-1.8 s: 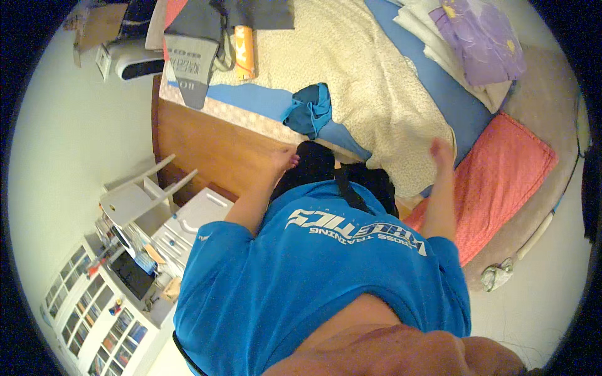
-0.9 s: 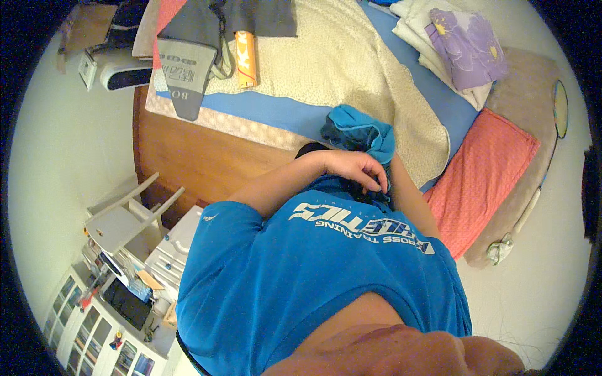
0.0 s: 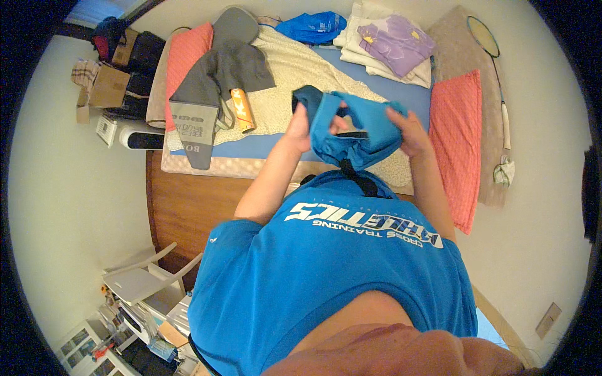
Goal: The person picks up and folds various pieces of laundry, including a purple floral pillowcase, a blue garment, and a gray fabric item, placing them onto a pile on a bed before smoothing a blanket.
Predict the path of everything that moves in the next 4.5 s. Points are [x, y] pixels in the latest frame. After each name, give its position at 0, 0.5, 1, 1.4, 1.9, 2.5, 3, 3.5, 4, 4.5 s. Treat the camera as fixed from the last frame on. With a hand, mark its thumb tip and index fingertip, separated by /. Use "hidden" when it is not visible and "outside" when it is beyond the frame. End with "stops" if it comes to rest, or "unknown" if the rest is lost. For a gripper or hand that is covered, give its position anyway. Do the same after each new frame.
teal blue sports towel: [356, 128] [371, 86] [338, 97] [322, 85] [352, 70] [330, 80] [304, 63] [308, 118] [313, 143] [313, 141]
left hand: [303, 92]/[343, 103] [307, 126]/[289, 107] [289, 95]/[303, 91] [314, 85]/[301, 54] [296, 68]/[297, 50] [286, 60]/[279, 33] [230, 24]/[230, 21] [277, 165]/[274, 164] [293, 201]/[289, 201] [290, 193]/[285, 194]
right hand: [410, 101]/[387, 101] [399, 66]/[376, 61] [394, 54]/[366, 50] [357, 61]/[343, 60] [409, 25]/[392, 28] [401, 68]/[395, 55] [378, 22]/[380, 16] [369, 130]/[368, 125] [368, 163]/[369, 159] [365, 162]/[365, 150]

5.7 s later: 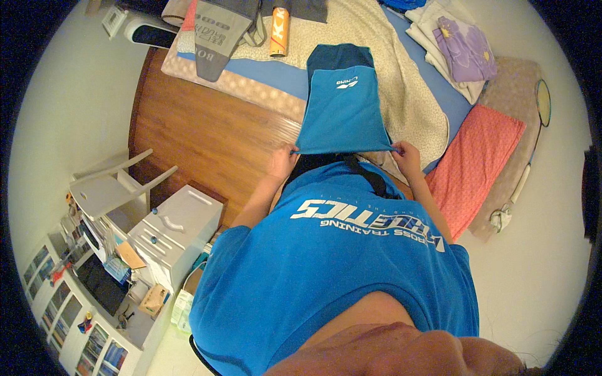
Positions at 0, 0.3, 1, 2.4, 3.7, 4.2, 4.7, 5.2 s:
teal blue sports towel: [343, 103] [341, 111] [341, 86] [336, 94] [492, 174] [515, 173] [520, 181] [511, 181]
left hand: [295, 155]/[295, 151] [294, 167]/[291, 164] [295, 70]/[286, 65] [311, 88]/[311, 79] [429, 134]/[427, 130] [389, 128]/[386, 126] [392, 129]/[388, 126] [371, 134]/[365, 129]
right hand: [393, 153]/[394, 147] [391, 170]/[392, 167] [393, 69]/[394, 68] [369, 105]/[370, 107] [510, 184]/[505, 177] [534, 176]/[540, 181] [526, 170]/[532, 173] [521, 130]/[523, 125]

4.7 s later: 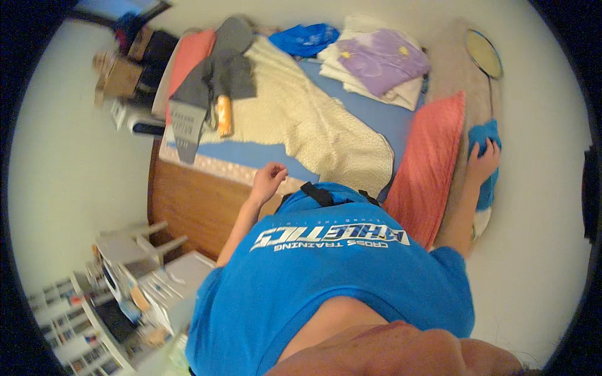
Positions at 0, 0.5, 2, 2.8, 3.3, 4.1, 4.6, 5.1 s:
teal blue sports towel: [484, 160] [461, 164] stops
gray fabric bag with handles: [203, 94] [203, 94] [203, 94] [224, 104] [266, 112] [334, 151] [357, 162] [317, 163]
left hand: [284, 172]/[283, 171] [270, 182]/[268, 180] [223, 146]/[225, 148] [246, 143]/[248, 144] [238, 155]/[248, 153] [272, 159]/[284, 149] [307, 173]/[303, 146] [285, 176]/[289, 167]
right hand: [477, 141]/[489, 138] [381, 93]/[381, 87] [319, 178]/[322, 180] [274, 123]/[278, 131] [267, 109]/[275, 104] [358, 149]/[350, 147] [388, 194]/[380, 189] [377, 178]/[395, 162]

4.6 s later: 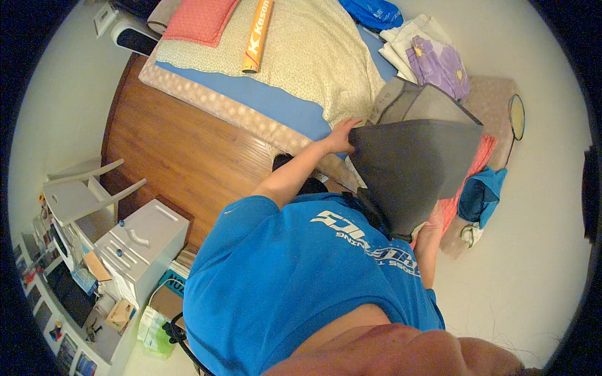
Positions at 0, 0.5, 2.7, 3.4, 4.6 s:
gray fabric bag with handles: [414, 160] [386, 149] outside [316, 101] [305, 130]
left hand: [355, 149]/[361, 120] [354, 151]/[361, 143] unknown
right hand: [438, 200]/[427, 191] [436, 185]/[450, 177] unknown

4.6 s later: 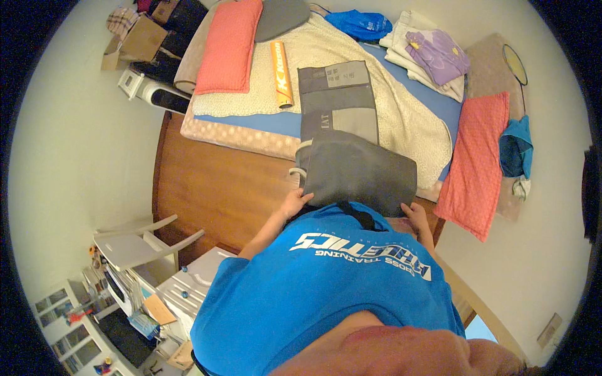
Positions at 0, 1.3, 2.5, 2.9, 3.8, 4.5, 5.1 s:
gray fabric bag with handles: [350, 146] [325, 125] [338, 135] [343, 150] [341, 119] [340, 110] [294, 116]
left hand: [312, 195]/[312, 196] [278, 200]/[276, 199] [294, 175]/[286, 181] [301, 186]/[300, 187] [261, 200]/[261, 204] [284, 199]/[280, 201] [267, 174]/[278, 176]
right hand: [401, 204]/[401, 207] [370, 148]/[377, 143] [365, 169]/[367, 170] [377, 175]/[372, 177] [362, 151]/[361, 155] [364, 113]/[368, 113] [289, 124]/[290, 119]

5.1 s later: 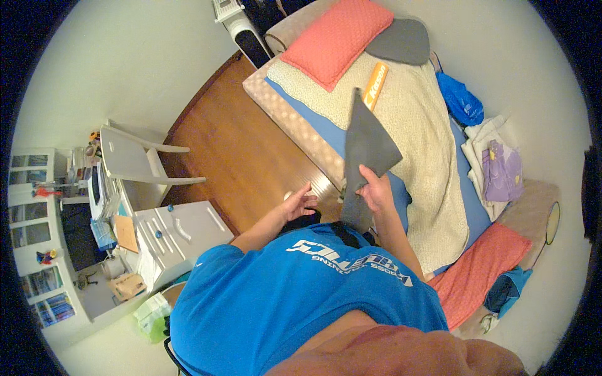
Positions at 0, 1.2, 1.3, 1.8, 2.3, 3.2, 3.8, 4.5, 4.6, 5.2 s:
gray fabric bag with handles: [367, 155] [255, 111] [269, 105] [360, 119] [447, 119] [464, 111] stops
coral pink pillow: [337, 39] [337, 39] [337, 39] [337, 39] [337, 39] [337, 39] [338, 38] [346, 57] [351, 55] [420, 101]
left hand: [307, 185]/[312, 189] [221, 122]/[222, 114] [234, 108]/[235, 102] [297, 86]/[301, 86] [265, 98]/[265, 102] [288, 108]/[285, 111] [318, 65]/[320, 71] [331, 102]/[338, 117] [333, 107]/[337, 124] [288, 110]/[282, 115]
right hand: [363, 166]/[364, 159] [281, 117]/[284, 103] [298, 116]/[302, 110] [363, 131]/[365, 135] [452, 123]/[453, 125] [333, 158]/[333, 161] [358, 136]/[357, 140] [369, 72]/[370, 80] [373, 69]/[375, 75] [428, 126]/[433, 137]

